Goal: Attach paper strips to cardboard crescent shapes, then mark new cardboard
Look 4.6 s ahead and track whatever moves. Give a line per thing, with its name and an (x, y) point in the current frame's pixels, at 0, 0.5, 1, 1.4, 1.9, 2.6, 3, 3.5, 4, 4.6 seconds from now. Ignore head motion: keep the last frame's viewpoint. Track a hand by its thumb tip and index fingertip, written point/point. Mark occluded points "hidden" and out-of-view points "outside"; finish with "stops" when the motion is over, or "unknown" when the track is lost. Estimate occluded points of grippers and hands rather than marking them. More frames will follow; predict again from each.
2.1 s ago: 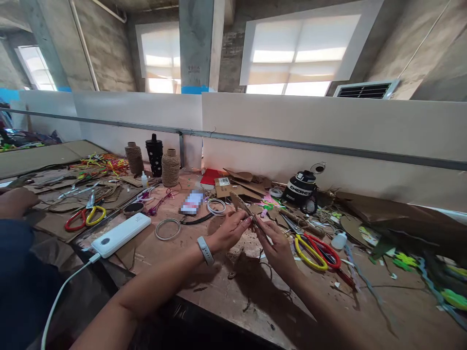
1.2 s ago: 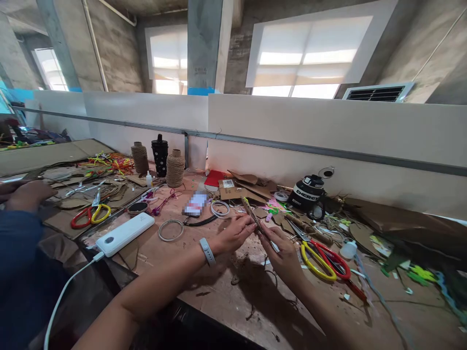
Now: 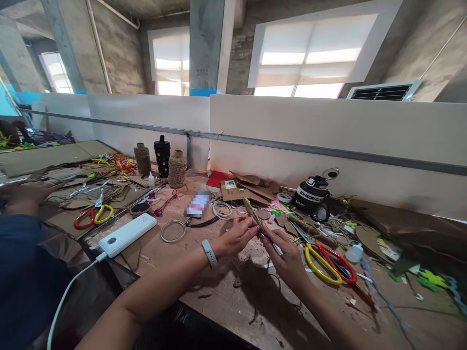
left hand: (258, 228)/(263, 232) (258, 228)/(262, 233) (260, 229)/(260, 233) (260, 225)/(256, 234) (262, 227)/(253, 235) (259, 227)/(258, 231) stops

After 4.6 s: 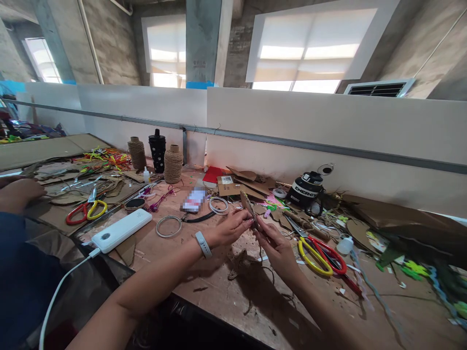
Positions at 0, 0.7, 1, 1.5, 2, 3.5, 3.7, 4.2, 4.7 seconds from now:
right hand: (256, 234)/(253, 216) (256, 234)/(253, 216) (256, 234)/(253, 217) (256, 235)/(254, 216) (262, 231)/(261, 222) (262, 231)/(261, 225) stops

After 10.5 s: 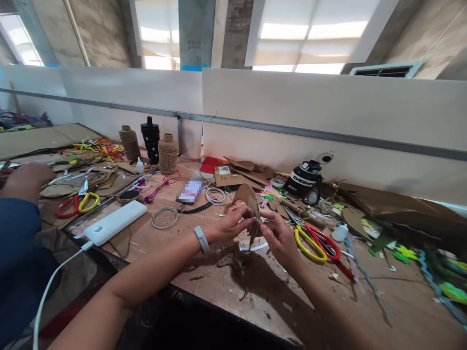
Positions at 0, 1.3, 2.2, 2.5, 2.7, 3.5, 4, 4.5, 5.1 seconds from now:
right hand: (259, 223)/(258, 217) (259, 224)/(258, 217) (257, 222)/(255, 206) (258, 223)/(256, 206) (258, 223)/(256, 205) (255, 225)/(251, 207) (256, 224)/(252, 207) stops

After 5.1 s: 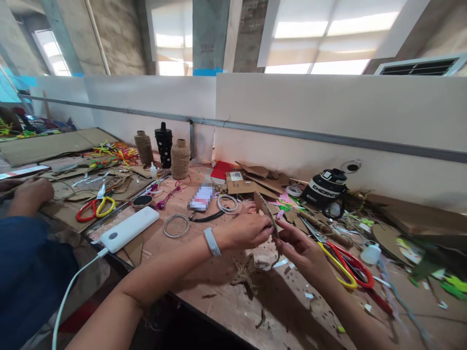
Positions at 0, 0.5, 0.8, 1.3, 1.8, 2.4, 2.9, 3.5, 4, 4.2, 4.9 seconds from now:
twine-covered cardboard crescent with flowers: (266, 213) (269, 208) (269, 209) (268, 210) (271, 207) (273, 209) (282, 207) stops
left hand: (272, 231)/(268, 234) (276, 230)/(271, 233) (274, 234)/(267, 237) (278, 235)/(268, 235) (278, 230)/(268, 236) (274, 227)/(263, 234) (274, 230)/(261, 236) (274, 229)/(260, 237) (273, 225)/(256, 236) (273, 226)/(256, 237) (272, 221)/(262, 238)
right hand: (276, 240)/(272, 221) (280, 238)/(276, 222) (278, 239)/(276, 223) (278, 241)/(276, 224) (278, 240)/(278, 221) (276, 232)/(273, 229) (278, 232)/(275, 238) (275, 231)/(273, 236) (274, 231)/(271, 237) (273, 231)/(271, 238) (278, 229)/(276, 235)

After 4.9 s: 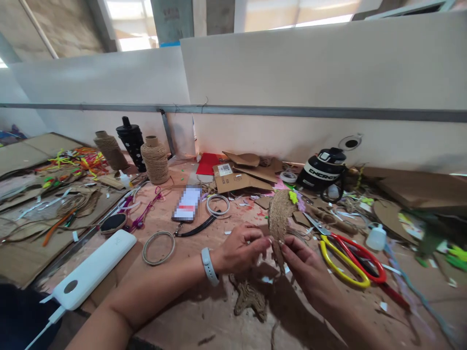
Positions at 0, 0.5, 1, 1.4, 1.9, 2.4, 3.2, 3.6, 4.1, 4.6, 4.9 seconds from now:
twine-covered cardboard crescent with flowers: (279, 215) (275, 243) (250, 210) (247, 209) (244, 210) (235, 215) (231, 221) (231, 224) stops
small white paper strip: hidden hidden (276, 246) (278, 244) (278, 244) (271, 245) (280, 284) (280, 285) (279, 285) stops
left hand: (271, 237)/(261, 255) (270, 228)/(292, 247) (278, 237)/(276, 237) (284, 245)/(279, 255) (279, 245)/(265, 262) (269, 233)/(261, 250) unknown
right hand: (280, 244)/(277, 246) (283, 263)/(270, 250) (284, 247)/(273, 253) (280, 248)/(272, 257) (279, 248)/(271, 254) (278, 243)/(275, 250) (280, 259)/(270, 249) (280, 259)/(270, 250) (279, 256)/(271, 250) (278, 257)/(272, 252) (275, 255)/(273, 251)

